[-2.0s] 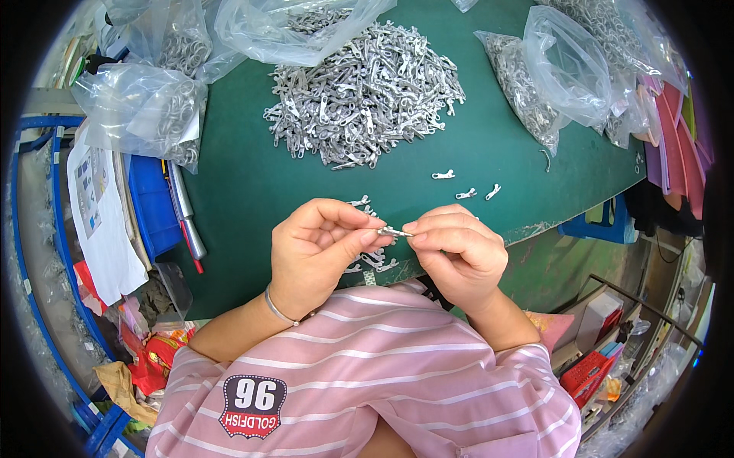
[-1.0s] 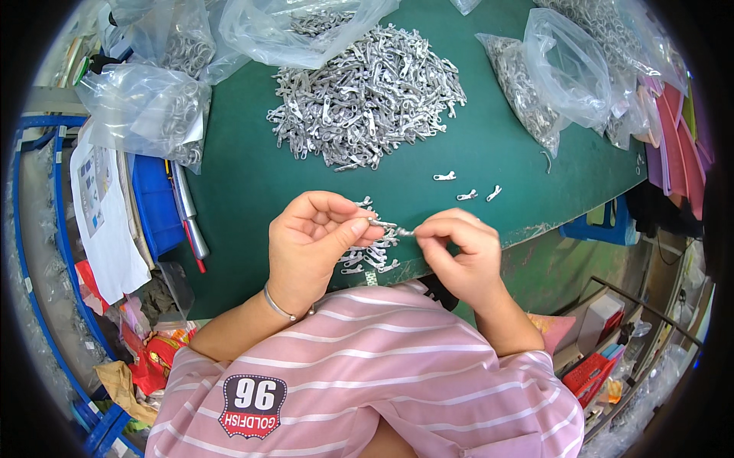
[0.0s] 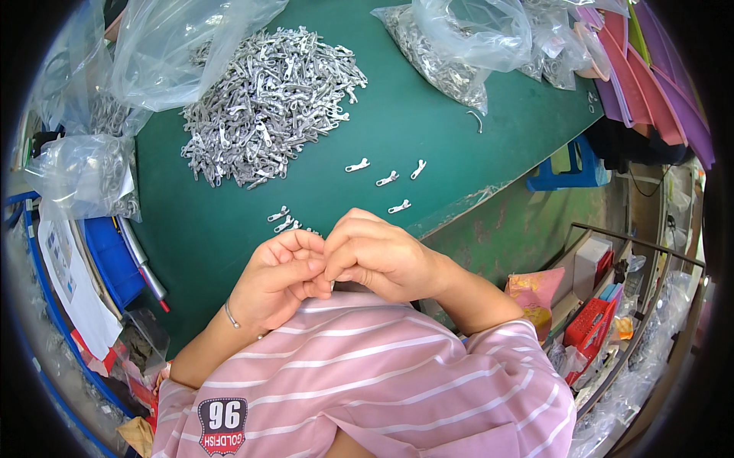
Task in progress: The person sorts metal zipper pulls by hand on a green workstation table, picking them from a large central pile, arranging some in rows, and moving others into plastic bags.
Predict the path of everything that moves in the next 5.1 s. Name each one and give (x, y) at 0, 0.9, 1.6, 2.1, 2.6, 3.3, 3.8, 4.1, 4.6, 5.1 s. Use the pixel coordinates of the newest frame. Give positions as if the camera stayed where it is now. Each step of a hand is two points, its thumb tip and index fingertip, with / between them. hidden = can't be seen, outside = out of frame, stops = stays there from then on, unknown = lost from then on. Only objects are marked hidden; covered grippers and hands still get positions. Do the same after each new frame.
silver metal zipper pull: (387, 179) (387, 179) (395, 184) (339, 262) (326, 233) (333, 233) (333, 235) (332, 233) (330, 238) (335, 240)
silver metal zipper pull: (417, 169) (417, 169) (417, 169) (417, 169) (417, 169) (417, 169) (417, 169) (417, 169) (417, 169) (405, 147)
silver metal zipper pull: hidden (417, 162) (413, 146) (413, 146) (407, 152) (345, 211) (331, 226) (330, 227) (328, 232) (331, 234)
left hand: (314, 255)/(321, 245) (231, 269)/(231, 266) (235, 270)/(234, 267) (314, 260)/(313, 232) (308, 233)/(314, 218) (316, 239)/(318, 229) (314, 238)/(317, 233) (312, 237)/(316, 232) (323, 253)/(322, 229) (320, 248)/(322, 232)
right hand: (337, 276)/(337, 273) (427, 159)/(426, 156) (409, 182)/(405, 179) (344, 256)/(364, 246) (403, 163)/(411, 152) (369, 213)/(370, 207) (362, 226)/(367, 217) (359, 227)/(363, 216) (351, 237)/(361, 234) (407, 155)/(414, 146)

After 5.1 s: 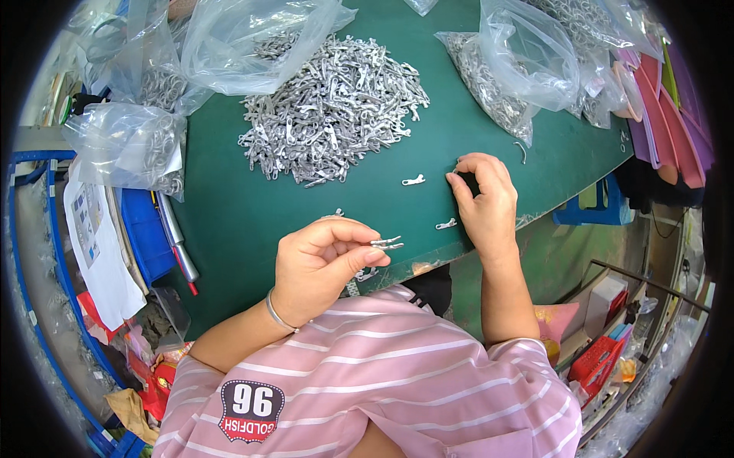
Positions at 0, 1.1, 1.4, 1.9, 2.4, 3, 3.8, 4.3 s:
silver metal zipper pull: (389, 246) (394, 255) (394, 255) (393, 252) (344, 218) (364, 238) (376, 247) (376, 247)
silver metal zipper pull: (456, 168) (397, 240) (397, 240) (393, 241) (386, 222) (385, 220) (378, 237) (378, 238)
silver metal zipper pull: (388, 240) (382, 248) (383, 248) (383, 247) (338, 210) (359, 228) (368, 242) (369, 242)
left hand: (371, 252)/(374, 238) (376, 256)/(379, 249) (375, 255)/(378, 247) (373, 252)/(376, 245) (324, 221)/(323, 211) (345, 238)/(349, 228) (356, 246)/(361, 235) (355, 247)/(362, 238)
right hand: (455, 176)/(463, 168) (418, 234)/(432, 229) (417, 239)/(430, 235) (405, 241)/(424, 242) (403, 236)/(398, 233) (400, 226)/(397, 220) (398, 241)/(406, 233) (399, 242)/(406, 240)

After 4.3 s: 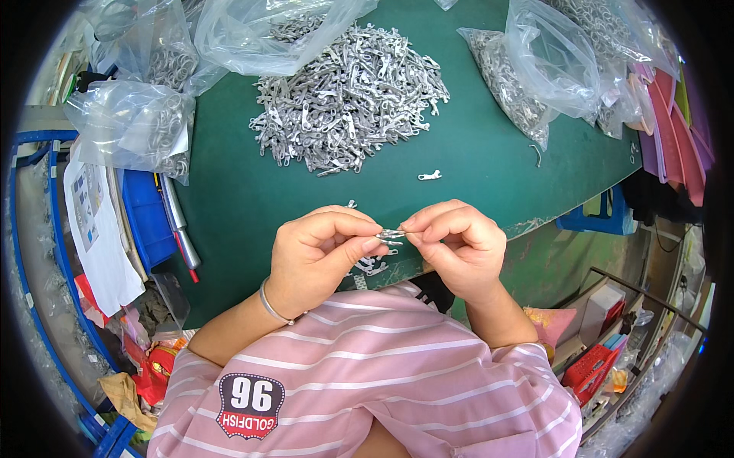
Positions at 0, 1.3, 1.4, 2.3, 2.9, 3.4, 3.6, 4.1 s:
silver metal zipper pull: (390, 243) (389, 243) (389, 243) (389, 246) (359, 221) (366, 233) (370, 236) (379, 249)
silver metal zipper pull: (395, 234) (394, 234) (394, 234) (394, 235) (365, 215) (371, 226) (376, 230) (385, 246)
silver metal zipper pull: (385, 237) (384, 237) (385, 237) (387, 237) (360, 218) (367, 229) (373, 233) (382, 247)
left hand: (369, 241)/(376, 233) (369, 241)/(376, 232) (369, 242)/(376, 232) (373, 241)/(380, 225) (339, 214)/(343, 202) (347, 225)/(350, 213) (351, 228)/(357, 215) (363, 244)/(369, 232)
right hand: (413, 238)/(421, 237) (412, 240)/(424, 240) (411, 240)/(425, 239) (405, 245)/(420, 243) (393, 256)/(395, 254) (406, 234)/(402, 225) (407, 220)/(401, 204) (393, 238)/(392, 222)

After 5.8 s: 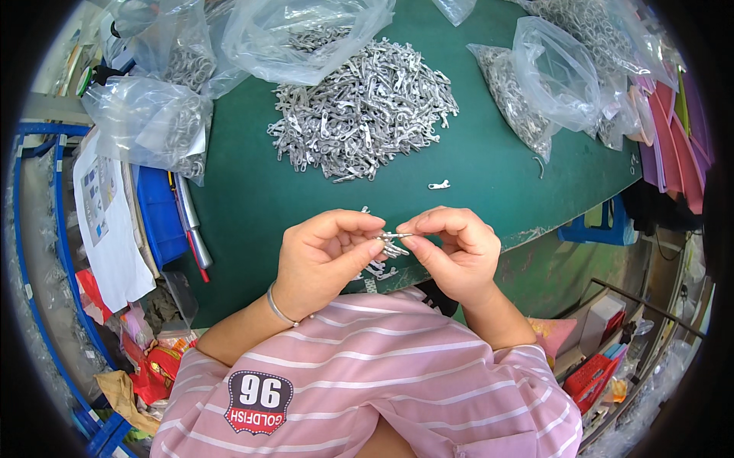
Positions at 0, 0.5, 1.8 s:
right hand: (404, 239)/(414, 227) (404, 240)/(415, 229) (402, 250)/(406, 250)

